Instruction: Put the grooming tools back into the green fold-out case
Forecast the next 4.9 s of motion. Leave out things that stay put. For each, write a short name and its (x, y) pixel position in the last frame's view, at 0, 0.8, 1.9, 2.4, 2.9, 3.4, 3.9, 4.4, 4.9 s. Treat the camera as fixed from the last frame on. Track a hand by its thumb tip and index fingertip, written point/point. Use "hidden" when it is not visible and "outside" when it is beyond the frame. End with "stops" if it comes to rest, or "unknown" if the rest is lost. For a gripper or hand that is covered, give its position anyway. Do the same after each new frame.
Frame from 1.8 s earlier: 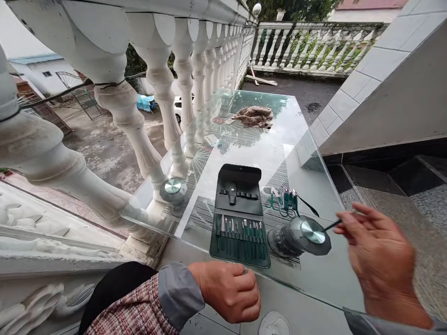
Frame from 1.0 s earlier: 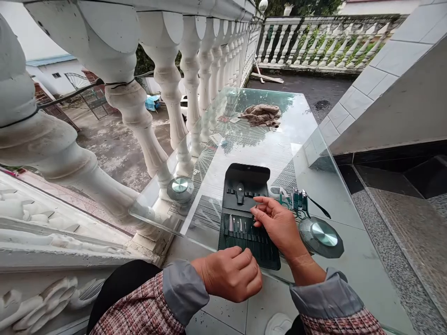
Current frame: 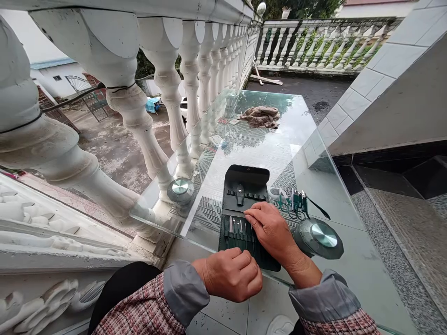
green cuticle nipper: (309, 204) (309, 204) (309, 204) (309, 204) (309, 204) (309, 204) (308, 198) (280, 204) (260, 206)
left hand: (257, 280)/(257, 271) (258, 282)/(257, 272) outside/(273, 327) outside outside (288, 257)/(287, 253) (260, 221)/(260, 213) (264, 212)/(273, 201) (256, 203)/(260, 197)
right hand: (249, 215)/(244, 216) (251, 221)/(245, 226) (321, 239)/(311, 232) (249, 262)/(258, 266) (253, 254)/(263, 262) (361, 191)/(359, 188) (312, 200)/(315, 207) (288, 199)/(285, 203) (276, 212)/(269, 208)

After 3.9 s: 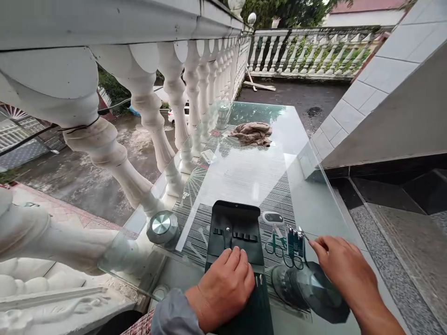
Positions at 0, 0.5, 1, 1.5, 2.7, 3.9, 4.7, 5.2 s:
green fold-out case: (236, 264) (236, 264) (236, 264) (236, 264) (236, 264) (236, 264) (238, 273) (237, 275)
green cuticle nipper: (306, 239) (273, 260) (250, 264) (267, 254) (255, 243) (255, 243) hidden hidden
large nail clipper: hidden hidden hidden (291, 239) (291, 239) (275, 244) (245, 232) (230, 234)
left hand: (251, 282)/(251, 268) (254, 277)/(264, 260) (245, 265)/(250, 252) (243, 271)/(247, 259) (247, 278)/(253, 264) (227, 247)/(231, 224) (223, 253)/(231, 260) (222, 254)/(230, 258)
right hand: (311, 242)/(315, 250) (283, 255)/(280, 257) (268, 273)/(260, 266) (277, 265)/(272, 257) (307, 239)/(307, 235) (278, 241)/(274, 228) (244, 232)/(253, 220) (235, 236)/(234, 223)

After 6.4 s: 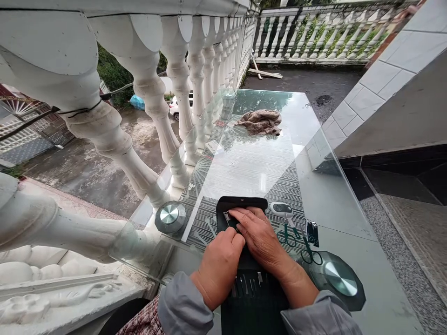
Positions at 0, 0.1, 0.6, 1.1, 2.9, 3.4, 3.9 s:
green fold-out case: (247, 263) (248, 263) (247, 262) (249, 264) (259, 266) stops
large nail clipper: (229, 221) (230, 223) (230, 223) (233, 226) hidden hidden (240, 236)
left hand: (235, 242)/(240, 251) (237, 245)/(240, 254) (230, 240)/(238, 246) (229, 238)/(236, 244) (265, 253)/(270, 241) (266, 255)/(272, 244) (251, 258)/(257, 246)
right hand: (241, 224)/(228, 212) (238, 225)/(223, 214) (236, 227)/(224, 217) (236, 226)/(230, 225) unknown

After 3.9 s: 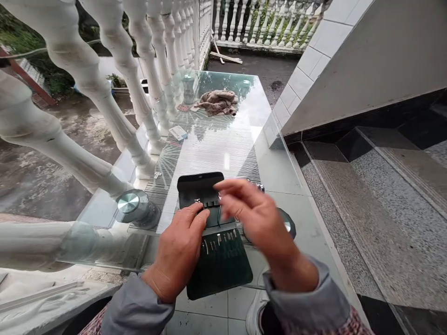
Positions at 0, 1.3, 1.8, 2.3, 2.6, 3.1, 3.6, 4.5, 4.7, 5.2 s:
small green nail clipper: hidden (261, 202) (234, 193) (209, 195) (209, 195) (206, 198) (206, 198) (208, 203) (207, 204) (208, 209)
right hand: (238, 190)/(232, 182) (255, 192)/(260, 191) (236, 180)/(241, 182) (209, 184)/(215, 187) (208, 184)/(212, 188) (207, 187)/(207, 186) (206, 188)/(206, 187) (208, 192)/(205, 194) (208, 195)/(204, 195) (218, 191)/(214, 180)

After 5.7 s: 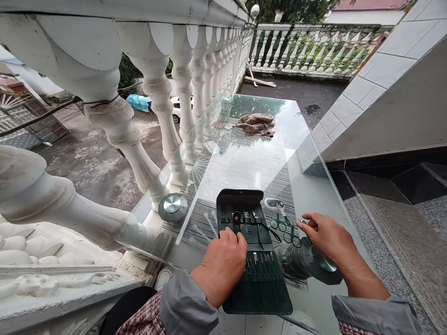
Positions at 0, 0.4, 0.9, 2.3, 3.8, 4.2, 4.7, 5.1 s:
dark nail clipper with silver tip: (305, 224) (304, 219) (255, 217) (253, 210) (254, 222) stops
right hand: (298, 223)/(301, 220) (302, 211)/(300, 206) (262, 203)/(260, 203) (254, 203)/(251, 198) (303, 213)/(301, 207) (297, 222)/(295, 227) (294, 226)/(297, 233) (303, 231)/(303, 237)

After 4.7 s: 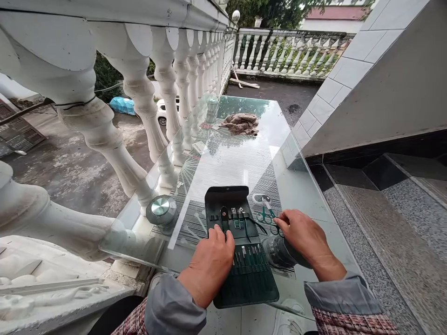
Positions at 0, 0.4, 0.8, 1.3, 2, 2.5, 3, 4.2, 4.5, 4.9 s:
small green scissors: (275, 226) (283, 224) (283, 225) (249, 242) (238, 252) (245, 239) (236, 235) (232, 230) (234, 228) (235, 228)
left hand: (224, 250)/(230, 233) (224, 250)/(230, 234) (225, 251)/(230, 233) (235, 243)/(245, 227) (223, 241)/(227, 239) (214, 241)/(218, 240) (214, 246)/(217, 247) (216, 249)/(217, 243) (216, 249)/(218, 240) (229, 251)/(232, 247)
right hand: (278, 219)/(281, 224) (286, 222)/(287, 228) (286, 222)/(288, 228) (248, 239)/(254, 246) (248, 260)/(241, 262) (251, 255)/(247, 261) (241, 250)/(241, 259) (237, 240)/(236, 244) (235, 239)/(236, 246) (256, 226)/(249, 220)

